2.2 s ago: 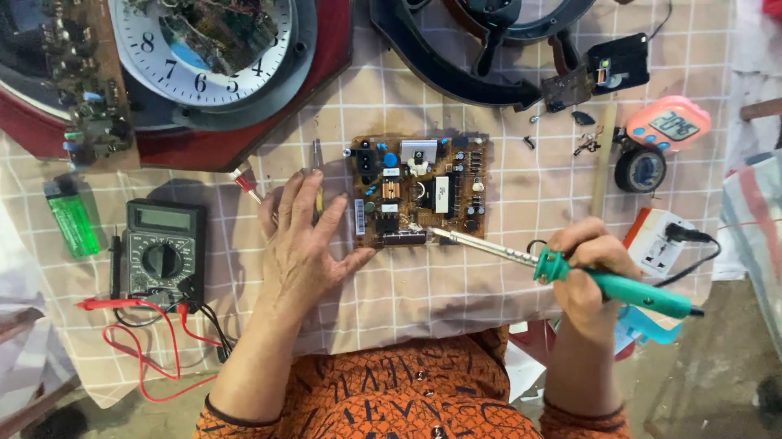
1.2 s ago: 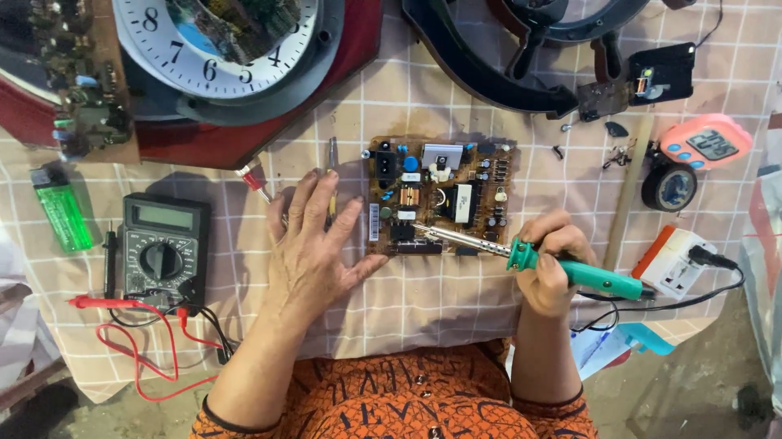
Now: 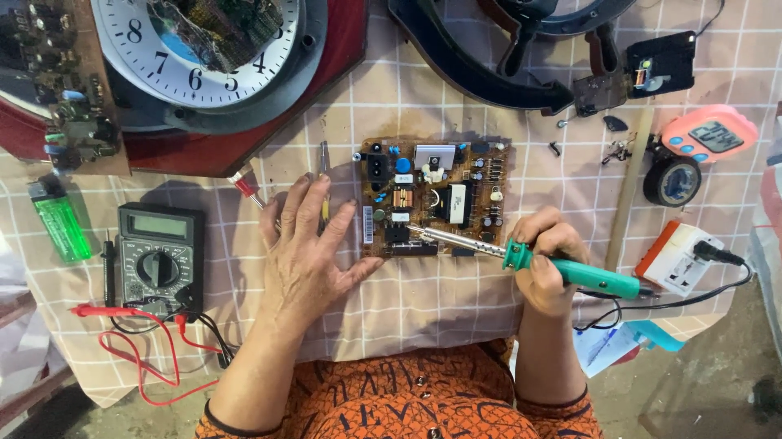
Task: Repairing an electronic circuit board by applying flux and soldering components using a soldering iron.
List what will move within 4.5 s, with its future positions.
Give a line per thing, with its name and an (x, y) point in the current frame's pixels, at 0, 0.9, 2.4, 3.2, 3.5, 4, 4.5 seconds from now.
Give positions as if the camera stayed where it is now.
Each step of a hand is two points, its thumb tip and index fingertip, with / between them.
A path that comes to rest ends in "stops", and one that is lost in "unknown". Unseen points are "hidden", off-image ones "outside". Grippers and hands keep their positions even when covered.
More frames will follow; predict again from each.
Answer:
soldering iron with green handle: (523, 257) (532, 254) (519, 253) (520, 253) (520, 253) (536, 240) (524, 234)
right hand: (538, 259)/(542, 258) (553, 256)/(557, 256) (530, 258)/(535, 260) (530, 258)/(536, 260) (532, 258)/(537, 258) (559, 242)/(557, 245) (542, 231)/(547, 235)

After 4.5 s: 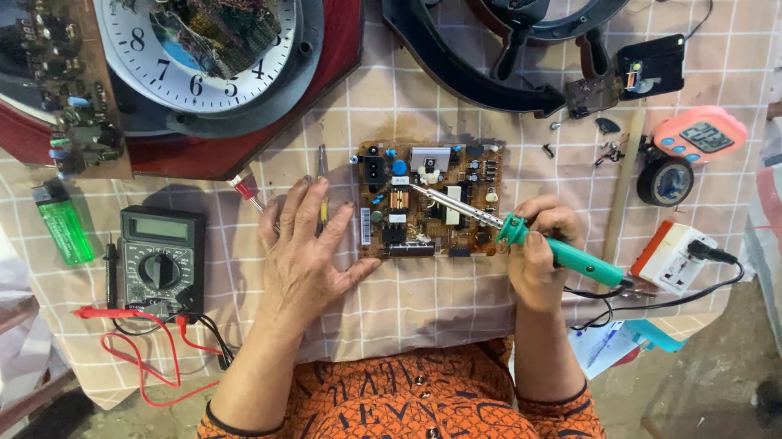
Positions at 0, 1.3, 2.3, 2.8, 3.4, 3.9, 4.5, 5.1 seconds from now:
soldering iron with green handle: (518, 233) (513, 240) (508, 247) (489, 254) (486, 254) (488, 253) (527, 258) (525, 253)
right hand: (536, 230)/(541, 234) (524, 240)/(532, 245) (513, 252)/(527, 257) (483, 265)/(498, 266) (482, 266)/(494, 267) (483, 262)/(496, 266) (530, 270)/(540, 274) (525, 262)/(538, 267)

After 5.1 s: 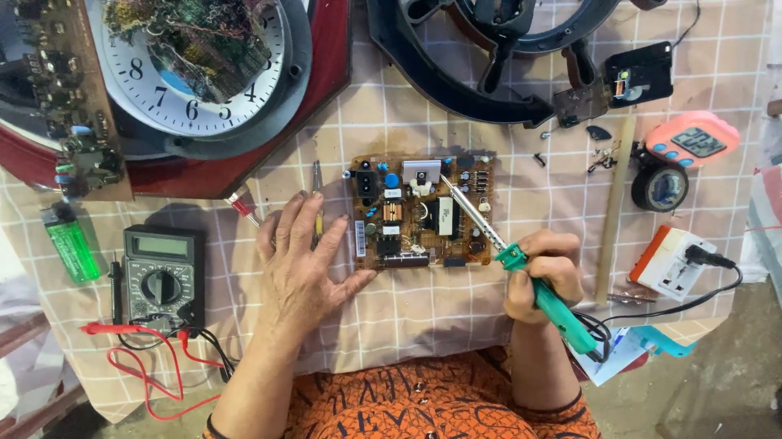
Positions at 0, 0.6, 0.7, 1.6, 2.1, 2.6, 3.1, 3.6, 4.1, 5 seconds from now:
soldering iron with green handle: (516, 262) (514, 262) (516, 262) (516, 260) (522, 260) (500, 248) (482, 212) (485, 197) stops
right hand: (515, 271)/(530, 276) (514, 269)/(528, 277) (516, 267)/(528, 276) (517, 264)/(530, 273) (536, 275)/(543, 276) (502, 250)/(518, 253) (490, 206)/(503, 213) (498, 203)/(509, 190) (494, 207)/(506, 200) (501, 200)/(507, 194)

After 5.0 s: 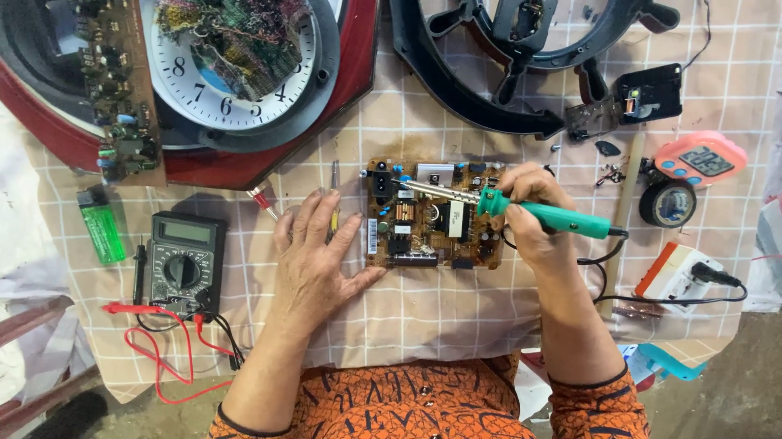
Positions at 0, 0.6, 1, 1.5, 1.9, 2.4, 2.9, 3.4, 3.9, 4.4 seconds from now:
soldering iron with green handle: (499, 204) (488, 227) (472, 297) (450, 305) (447, 302) (454, 302) (457, 302) (456, 301) (453, 300) (436, 305)
right hand: (511, 207)/(516, 202) (490, 234)/(503, 231) (473, 308)/(487, 307) (450, 323)/(463, 321) (448, 321)/(459, 319) (454, 320)/(463, 318) (458, 319)/(471, 315) (458, 319)/(469, 316) (452, 315)/(464, 314) (434, 321)/(444, 319)

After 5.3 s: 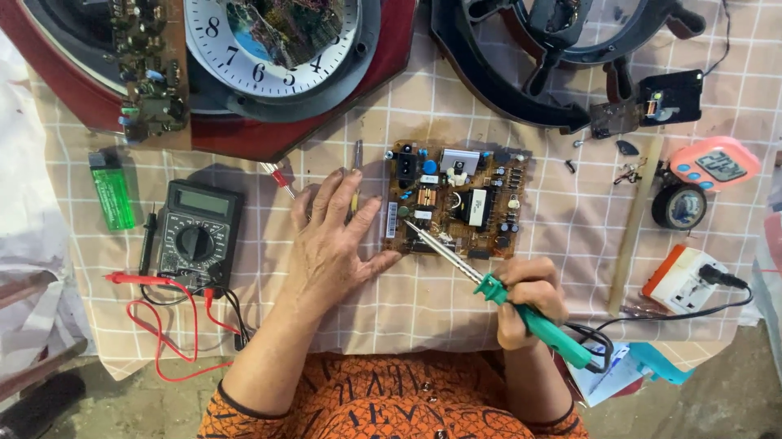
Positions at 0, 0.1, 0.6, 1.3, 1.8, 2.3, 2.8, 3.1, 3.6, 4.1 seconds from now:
soldering iron with green handle: (495, 291) (492, 289) (488, 290) (489, 292) (488, 291) (487, 290) (522, 286) (539, 284) (538, 269) (539, 259)
right hand: (501, 303)/(511, 302) (499, 301)/(509, 300) (492, 308)/(503, 304) (494, 307)/(505, 304) (491, 304)/(503, 302) (490, 304)/(501, 300) (537, 300)/(539, 298) (569, 289)/(566, 292) (573, 269)/(574, 257) (565, 260)/(559, 241)

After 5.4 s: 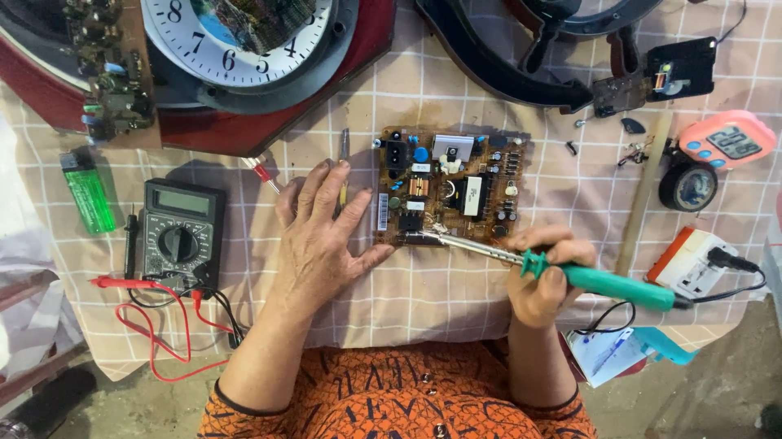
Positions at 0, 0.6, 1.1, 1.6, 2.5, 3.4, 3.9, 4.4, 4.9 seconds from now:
soldering iron with green handle: (541, 267) (464, 332) (411, 348) (406, 347) (409, 322) (427, 313) (432, 310) (431, 310) (439, 304)
right hand: (561, 270)/(555, 262) (452, 342)/(462, 337) (395, 339)/(392, 357) (397, 345)/(394, 357) (398, 317)/(398, 329) (413, 311)/(416, 324) (418, 309)/(420, 318) (414, 313)/(416, 319) (424, 307)/(429, 315)

